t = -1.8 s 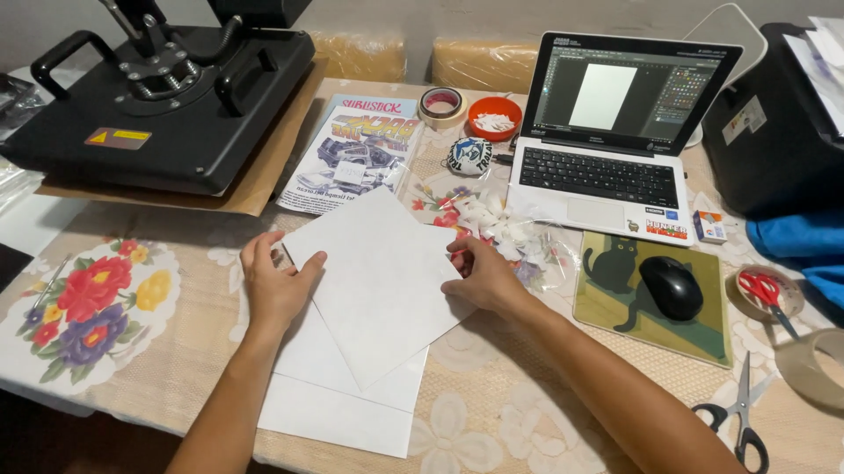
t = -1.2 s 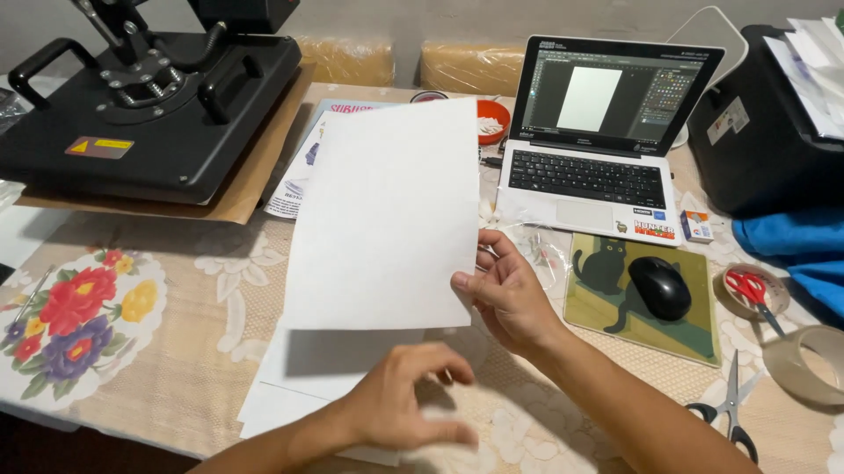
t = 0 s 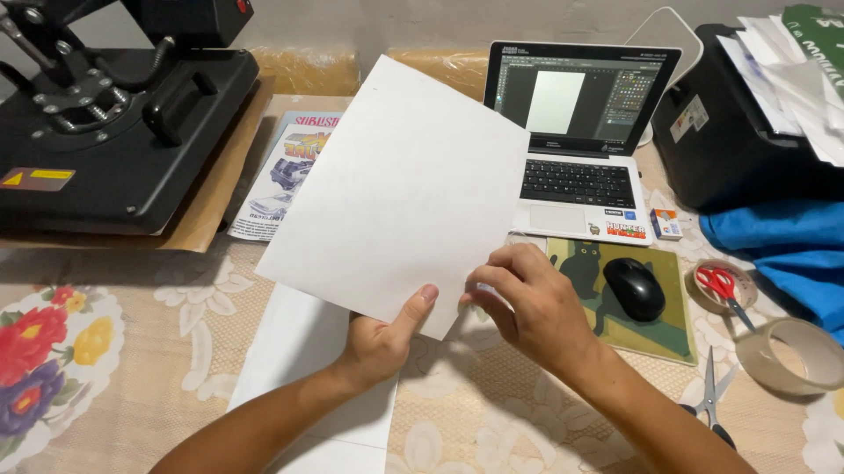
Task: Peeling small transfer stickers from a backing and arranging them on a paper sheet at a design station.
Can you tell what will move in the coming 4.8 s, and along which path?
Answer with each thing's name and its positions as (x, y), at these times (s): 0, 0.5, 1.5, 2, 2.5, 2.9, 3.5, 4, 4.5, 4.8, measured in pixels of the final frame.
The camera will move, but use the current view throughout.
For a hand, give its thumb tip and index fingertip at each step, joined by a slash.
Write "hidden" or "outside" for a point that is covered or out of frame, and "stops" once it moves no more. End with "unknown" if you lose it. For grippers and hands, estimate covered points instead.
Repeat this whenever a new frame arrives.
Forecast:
white paper sheet: (402, 195) (419, 213) (423, 224) (311, 266) (341, 276) stops
left hand: (432, 293)/(428, 268) (419, 276)/(418, 246) (390, 272)/(398, 230) (330, 294)/(342, 304) (422, 409)/(418, 416) (461, 325)/(460, 297) (482, 299)/(464, 265) (489, 306)/(474, 270) (490, 309)/(482, 275) (488, 308)/(478, 277)
right hand: (470, 288)/(468, 278) (495, 281)/(471, 291) (486, 308)/(481, 320) (551, 333)/(548, 314) (574, 327)/(580, 286) (541, 314)/(546, 250) (515, 287)/(521, 225) (507, 279)/(509, 223) (507, 278)/(496, 228) (509, 281)/(508, 228)

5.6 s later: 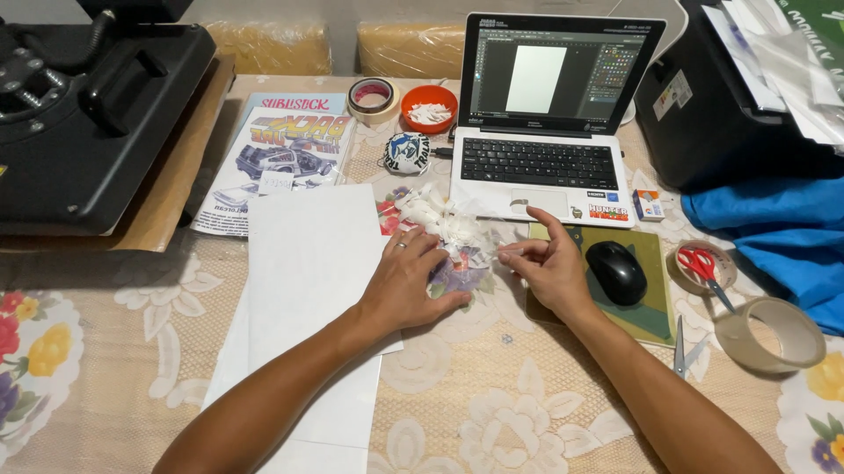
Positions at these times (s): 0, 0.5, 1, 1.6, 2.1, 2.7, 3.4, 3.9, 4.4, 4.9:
small translucent sticker piece: (496, 254) (486, 267) (485, 270) (478, 273) (481, 269) (486, 275) stops
left hand: (470, 296)/(447, 256) (473, 296)/(459, 266) (477, 276)/(479, 259) (470, 271)/(468, 272) (471, 270)/(476, 269) (475, 278)/(482, 279) (478, 281)/(485, 281) (478, 283)/(488, 281) (484, 291)/(487, 284) (477, 280)/(482, 279)
right hand: (503, 260)/(530, 209) (492, 270)/(517, 211) (494, 281)/(514, 214) (490, 276)/(511, 239) (494, 278)/(513, 271) (491, 281)/(522, 276) (492, 281)/(523, 276) (493, 281)/(526, 277) (492, 283)/(521, 276) (488, 282)/(513, 279)

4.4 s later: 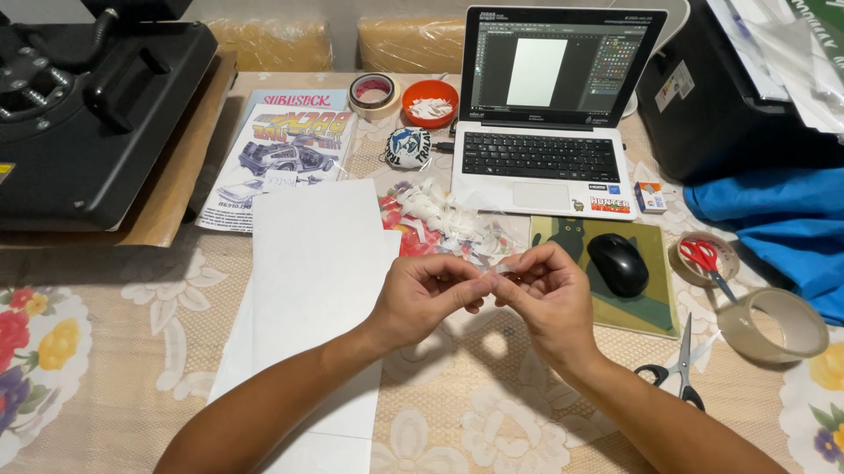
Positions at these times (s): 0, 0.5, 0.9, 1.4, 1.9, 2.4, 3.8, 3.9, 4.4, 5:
small translucent sticker piece: (494, 273) (490, 273) (489, 274) (487, 283) (484, 293) (497, 294) (493, 295) (496, 289) hidden hidden
left hand: (484, 286)/(488, 279) (477, 276)/(482, 274) (475, 276)/(479, 273) (479, 285)/(478, 281) (498, 308)/(491, 288) (488, 290)/(485, 291) (485, 293)/(490, 301) (478, 284)/(481, 290) (409, 116)/(408, 108) (418, 101)/(418, 103)
right hand: (492, 278)/(521, 271) (488, 277)/(513, 274) (491, 279)/(516, 285) (502, 293)/(551, 292) (506, 300)/(555, 303) (489, 312)/(537, 287) (512, 298)/(523, 269) (520, 295)/(526, 265) (589, 266)/(600, 240) (589, 271)/(595, 242)

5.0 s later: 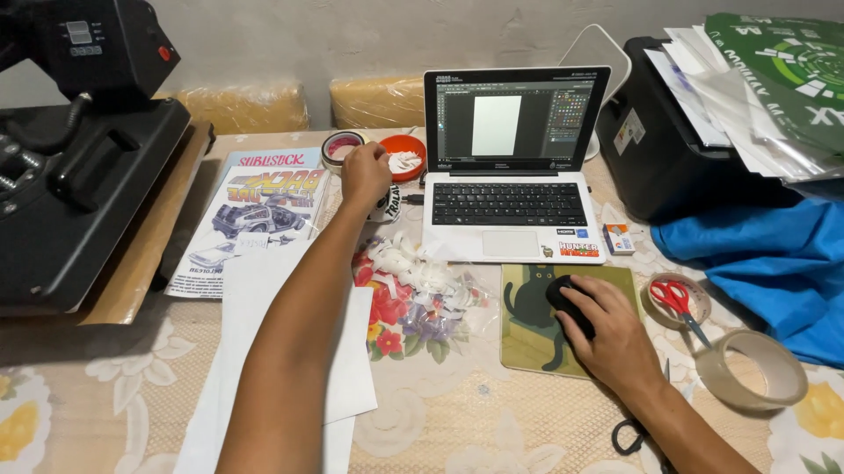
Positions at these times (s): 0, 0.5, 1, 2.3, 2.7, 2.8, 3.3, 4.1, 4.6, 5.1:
left hand: (385, 155)/(386, 156) (379, 254)/(379, 253) (334, 344)/(334, 341) (313, 353)/(308, 346) (310, 353)/(304, 342) (295, 344)/(284, 326) (256, 322)/(208, 308) (254, 323)/(205, 305) (241, 318)/(241, 300) (233, 327)/(247, 290)

